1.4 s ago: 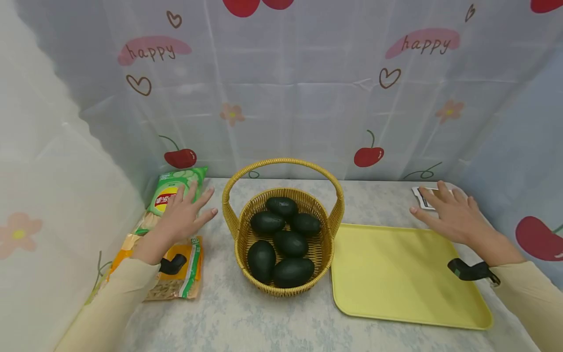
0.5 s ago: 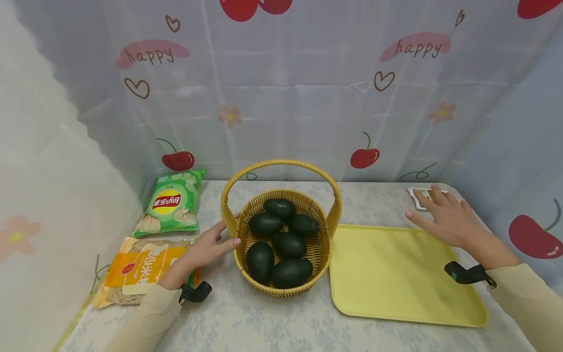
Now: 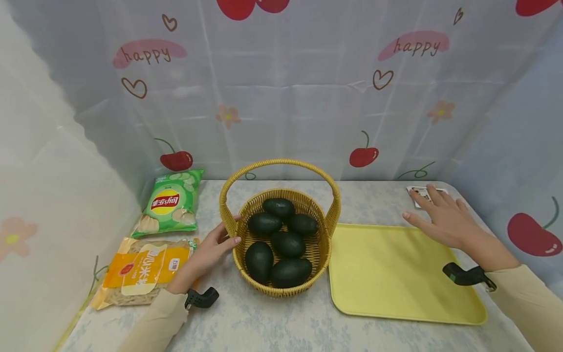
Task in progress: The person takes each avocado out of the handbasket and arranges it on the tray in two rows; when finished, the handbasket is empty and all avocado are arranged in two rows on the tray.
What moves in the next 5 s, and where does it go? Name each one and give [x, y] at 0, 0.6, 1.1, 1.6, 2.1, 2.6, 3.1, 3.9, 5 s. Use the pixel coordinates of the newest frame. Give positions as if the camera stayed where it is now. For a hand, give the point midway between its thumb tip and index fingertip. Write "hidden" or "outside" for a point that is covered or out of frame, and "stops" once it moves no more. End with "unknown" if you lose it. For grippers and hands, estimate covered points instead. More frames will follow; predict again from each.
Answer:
dark green avocado: [290, 272] [290, 272] [290, 272] [290, 272] [290, 272] [290, 272] [291, 273] [292, 271] [340, 246]
right hand: [410, 204] [400, 207] [379, 219] [347, 242] [308, 257] [290, 276] [290, 279] [287, 278] [335, 250]

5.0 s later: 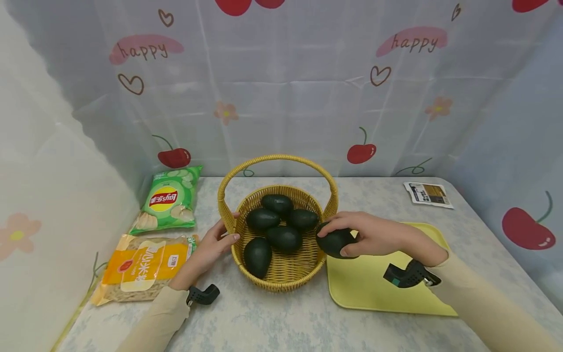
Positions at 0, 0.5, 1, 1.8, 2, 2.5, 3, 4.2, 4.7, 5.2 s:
dark green avocado: [338, 242] [355, 233] [348, 227] [343, 228] [344, 228] [345, 228] [342, 228] stops
right hand: [332, 245] [349, 232] [340, 220] [335, 218] [336, 218] [339, 216] [338, 216] [348, 224] [325, 234] [293, 240]

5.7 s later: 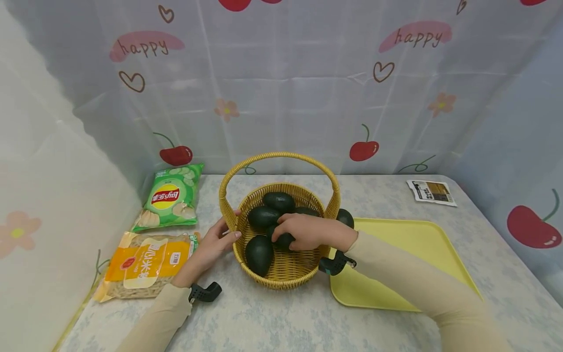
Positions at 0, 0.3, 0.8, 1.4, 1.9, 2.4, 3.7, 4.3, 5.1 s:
dark green avocado: [285, 237] [286, 241] [292, 251] [293, 251] [307, 237] [327, 241] [389, 227] stops
right hand: [284, 244] [284, 247] [285, 254] [286, 253] [300, 237] [321, 238] [383, 222] stops

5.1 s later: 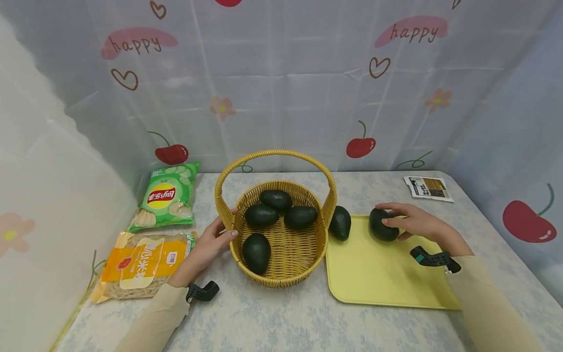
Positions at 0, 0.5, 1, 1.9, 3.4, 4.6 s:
right hand: [381, 215] [385, 212] [382, 208] [327, 236] [252, 253] [258, 260]

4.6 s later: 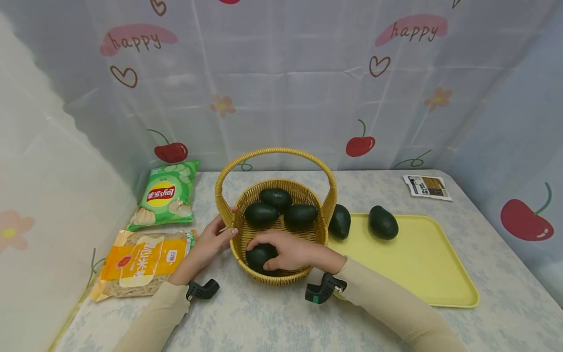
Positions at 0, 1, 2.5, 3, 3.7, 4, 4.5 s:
dark green avocado: [261, 256] [323, 243] [426, 222] stops
right hand: [258, 259] [325, 249] [422, 217] [424, 220] [422, 216] [421, 217] [426, 214]

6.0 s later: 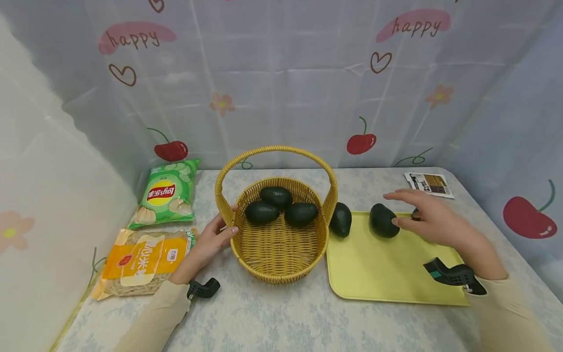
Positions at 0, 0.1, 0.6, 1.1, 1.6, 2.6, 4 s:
dark green avocado: [301, 213] [301, 213] [301, 213] [301, 213] [299, 216] [296, 222] [300, 233]
right hand: [391, 210] [382, 213] [338, 230] [297, 233] [291, 228] [291, 231] [293, 234]

